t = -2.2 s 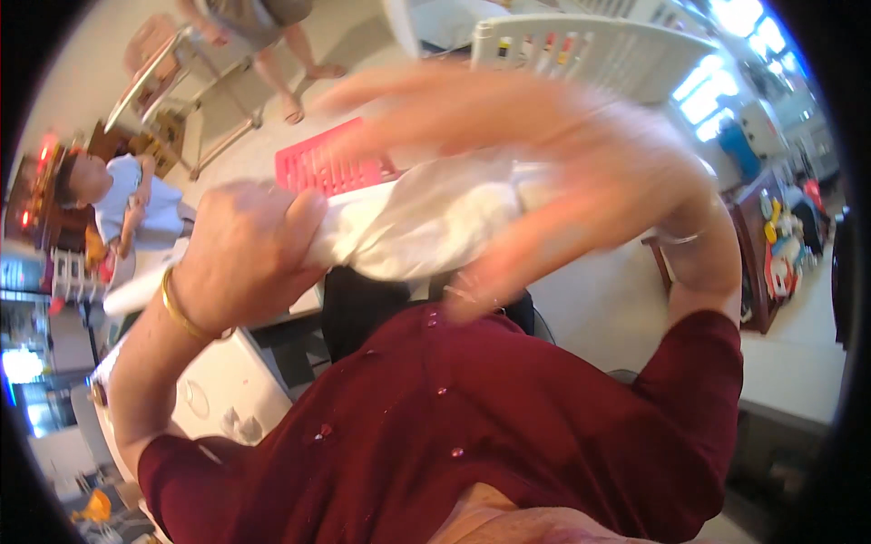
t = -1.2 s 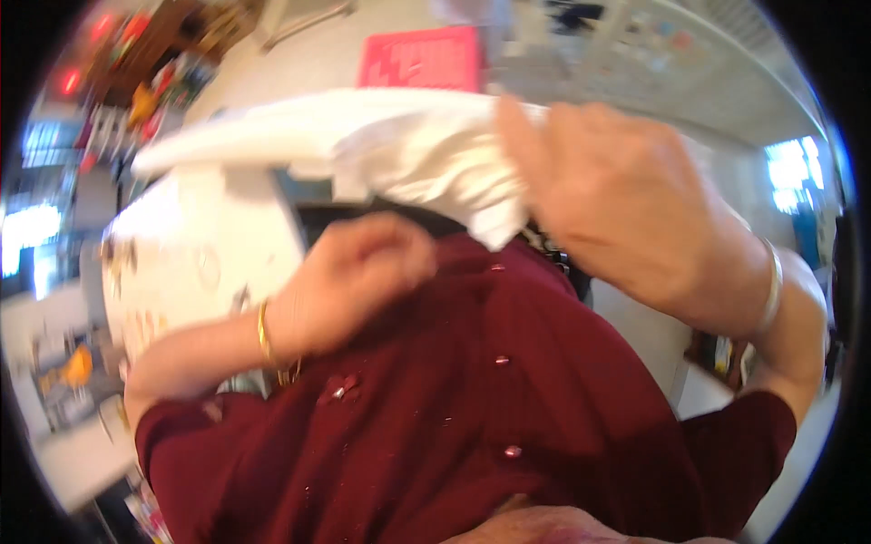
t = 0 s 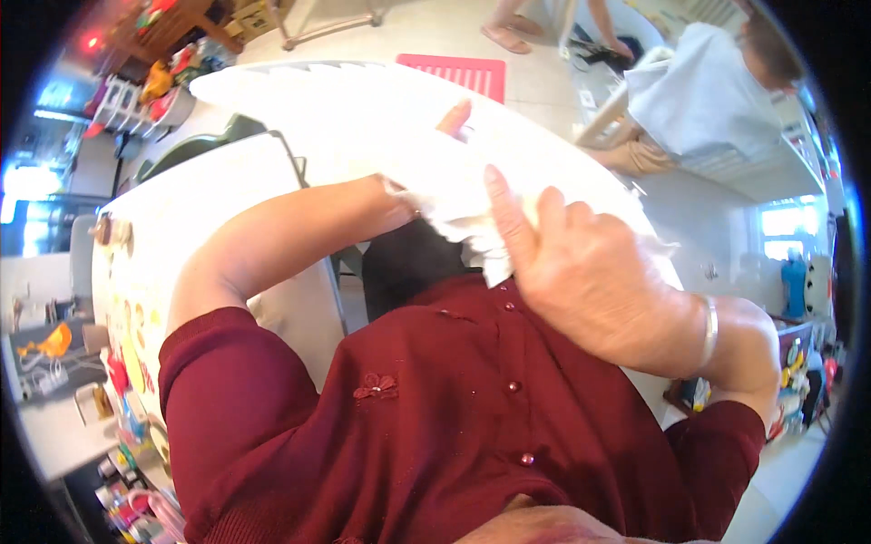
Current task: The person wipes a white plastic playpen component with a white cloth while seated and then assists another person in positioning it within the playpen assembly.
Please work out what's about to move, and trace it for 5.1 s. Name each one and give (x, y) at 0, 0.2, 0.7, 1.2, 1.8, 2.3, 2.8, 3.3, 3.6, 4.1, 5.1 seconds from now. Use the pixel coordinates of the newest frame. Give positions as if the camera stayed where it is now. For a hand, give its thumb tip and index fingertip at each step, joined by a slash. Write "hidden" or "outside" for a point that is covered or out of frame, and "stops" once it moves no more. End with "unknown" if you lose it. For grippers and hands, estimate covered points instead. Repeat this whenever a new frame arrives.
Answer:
white slatted playpen panel: (429, 129) (446, 127) (470, 132) (443, 128) (448, 132) (456, 128) (451, 118) (488, 131) (562, 148) (663, 130) (597, 145)
white cloth: (463, 218) (458, 245) (466, 169) (531, 218) (573, 232) (546, 221) (493, 170) (563, 194) (517, 149) (642, 193) (614, 223)
pink plastic stool: (456, 79) (456, 79) (456, 79) (456, 79) (456, 79) (456, 79) (456, 79) (456, 79) (456, 79) (456, 79) (446, 100)
left hand: (469, 111)/(502, 135) (472, 121)/(492, 136) (457, 115)/(491, 144) (475, 122)/(495, 150) (482, 132)/(491, 156) (472, 123)/(493, 149) (481, 125)/(491, 138) (502, 107)/(494, 114) (513, 117)/(531, 124) (503, 145)/(489, 144) (464, 122)/(455, 86)
right hand: (554, 244)/(506, 172) (516, 253)/(479, 182) (478, 183)/(468, 158) (535, 217)/(531, 184) (558, 150)/(562, 151) (556, 243)/(550, 194) (502, 199)/(510, 174) (549, 213)/(552, 184) (517, 132)/(513, 130) (625, 159)/(619, 153) (632, 201)/(623, 206)

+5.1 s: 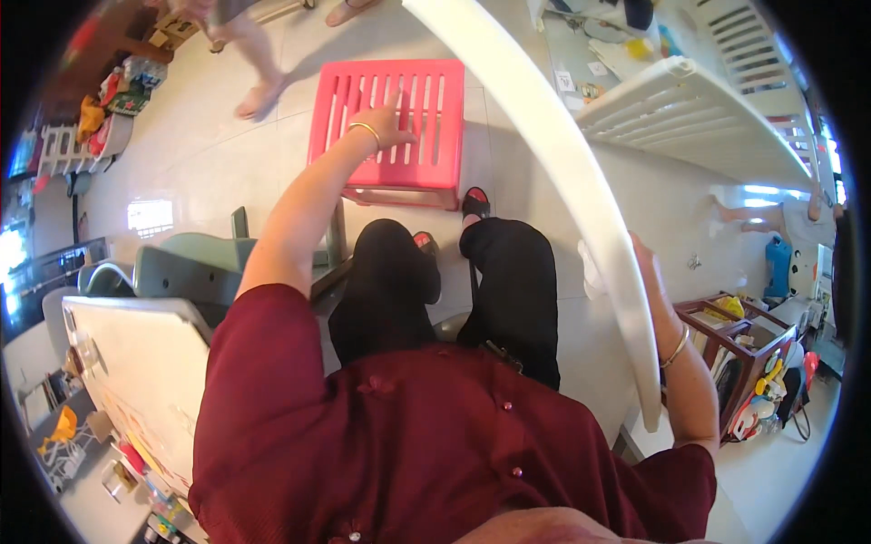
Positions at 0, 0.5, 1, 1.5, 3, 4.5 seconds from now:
white slatted playpen panel: (578, 170) (585, 153) (571, 205) (560, 114) (494, 3) outside
white cloth: (592, 268) (604, 229) hidden hidden hidden outside
pink plastic stool: (388, 125) (373, 86) (336, 120) (273, 68) (267, 29) hidden
left hand: (414, 140)/(400, 92) (405, 116)/(389, 75) (377, 170)/(358, 116) (308, 115)/(293, 64) (258, 32)/(247, 16) outside
right hand: (615, 243)/(604, 247) (614, 216)/(607, 222) (624, 273)/(618, 279) (630, 193)/(621, 202) (514, 6)/(494, 26) outside

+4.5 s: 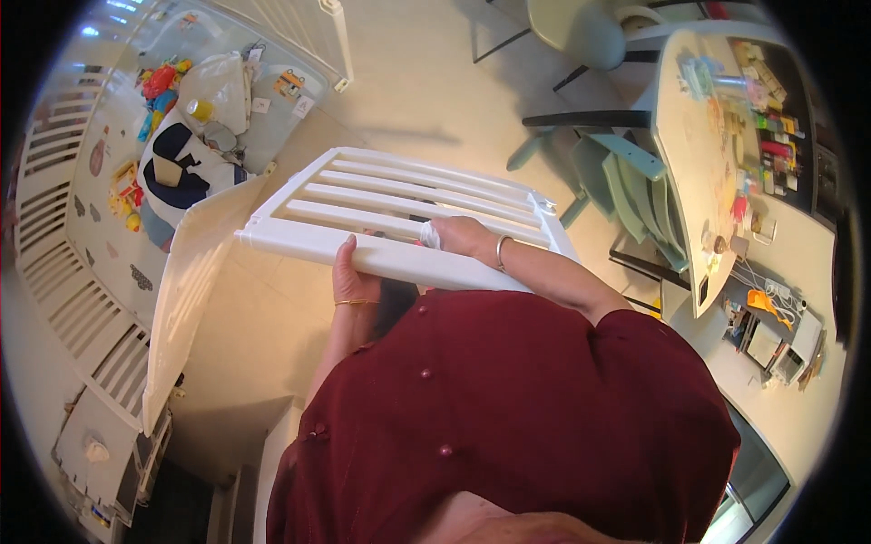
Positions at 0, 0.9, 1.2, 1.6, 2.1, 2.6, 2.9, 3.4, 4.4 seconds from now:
white slatted playpen panel: (408, 211) (408, 197) (394, 207) (419, 238) (425, 259) (417, 271) (385, 250) (387, 244) (374, 249)
white cloth: (430, 234) (441, 203) (415, 206) (413, 262) (502, 258) (524, 266) (497, 200) (507, 218) (424, 222)
left hand: (347, 237)/(356, 227) (352, 209)/(350, 207) (316, 229)/(285, 232) (398, 284)/(389, 260) (393, 295)/(383, 286) (389, 295)/(379, 288) (389, 288)/(379, 279) (403, 281)/(395, 272) (405, 274)/(395, 263)
right hand: (431, 251)/(435, 238) (447, 208)/(447, 198) (429, 210)/(427, 201) (426, 259)/(424, 254) (506, 254)/(502, 249) (532, 267)/(537, 252) (494, 214)/(491, 190) (511, 233)/(507, 210) (426, 237)/(419, 212)

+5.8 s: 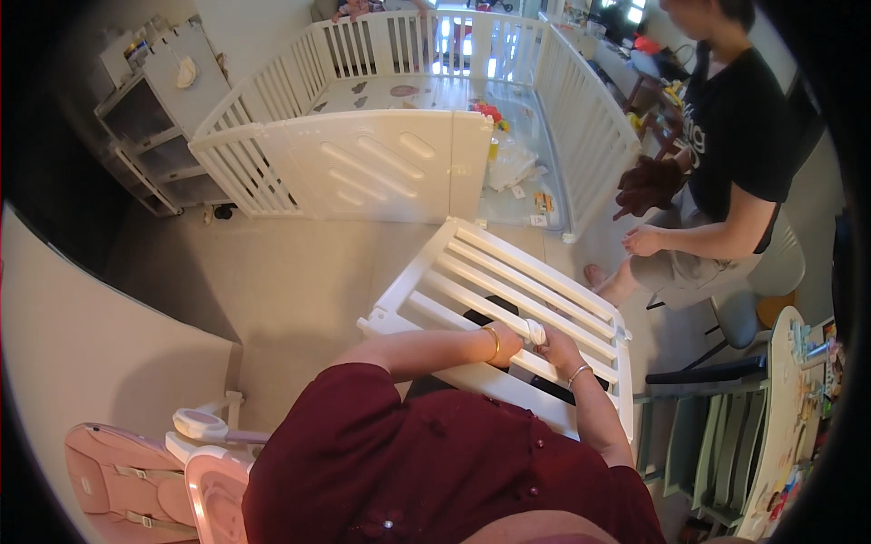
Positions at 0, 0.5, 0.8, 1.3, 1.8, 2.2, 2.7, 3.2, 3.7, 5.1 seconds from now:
white cloth: (535, 332) (538, 332) (578, 351) (599, 363) (599, 366) (599, 366) (594, 363) (596, 365) (598, 366) (545, 340)
left hand: (506, 364)/(507, 349) (507, 361)/(507, 349) (508, 363)/(509, 350) (506, 363)/(506, 349) (505, 364)/(506, 349) (503, 364)/(505, 348) (502, 365)/(503, 349) (502, 366)/(503, 347) (503, 365)/(504, 349) (547, 340)/(552, 325)
right hand: (535, 349)/(536, 334) (548, 347)/(543, 330) (586, 362)/(583, 348) (608, 374)/(605, 367) (604, 376)/(605, 366) (603, 375)/(604, 366) (604, 372)/(602, 366) (603, 375)/(601, 365) (603, 375)/(602, 364) (540, 351)/(545, 342)

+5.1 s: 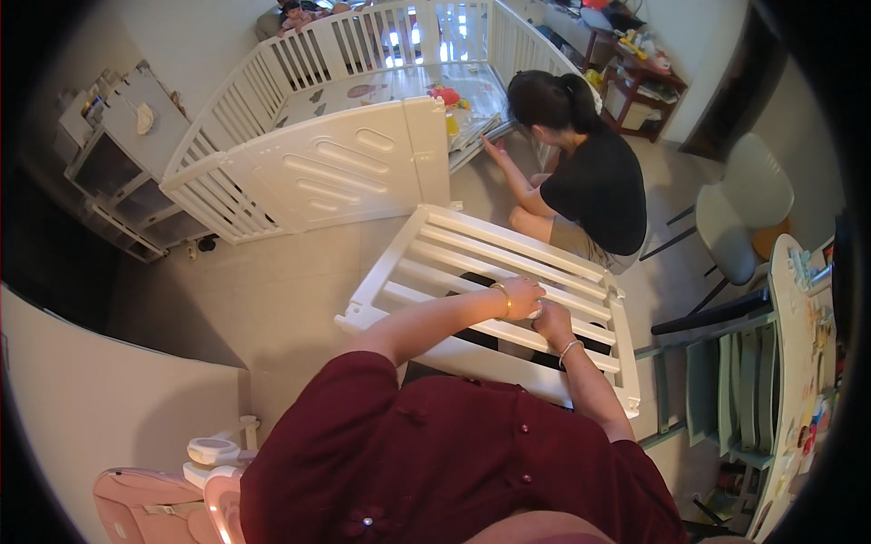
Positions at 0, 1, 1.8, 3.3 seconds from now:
white cloth: (536, 309) (553, 321) (551, 312) (438, 270)
left hand: (537, 308)/(540, 293) (543, 320)/(547, 310) (537, 321)/(546, 311) (430, 282)/(428, 274)
right hand: (534, 322)/(537, 311) (571, 325)/(578, 312) (570, 313)/(573, 323) (540, 302)/(550, 312)

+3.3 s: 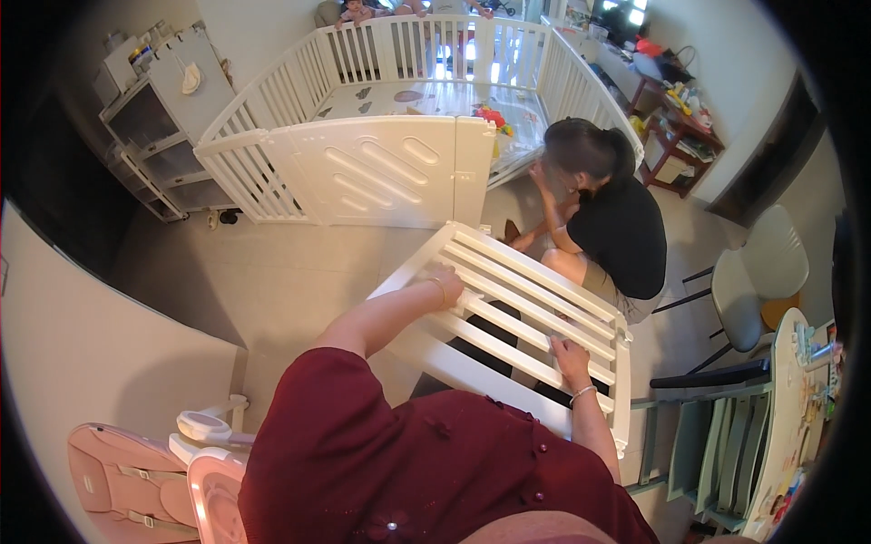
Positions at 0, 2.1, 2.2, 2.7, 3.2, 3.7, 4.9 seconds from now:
white slatted playpen panel: (510, 320) (505, 324) (506, 324) (505, 323) (506, 322) (503, 319) (518, 336)
white cloth: (460, 290) (446, 259) (456, 264) (524, 298) (539, 307) (531, 302) (562, 333)
left hand: (450, 300)/(449, 292) (447, 276)/(445, 273) (457, 283)/(454, 278) (532, 327)/(515, 306) (543, 333)/(533, 311) (536, 336)/(537, 311) (528, 332)/(522, 327)
right hand: (553, 338)/(559, 349) (541, 353)/(556, 349) (542, 352)/(557, 347) (542, 351)/(558, 346) (545, 348)/(559, 345) (536, 317)/(534, 308) (572, 338)/(570, 333)

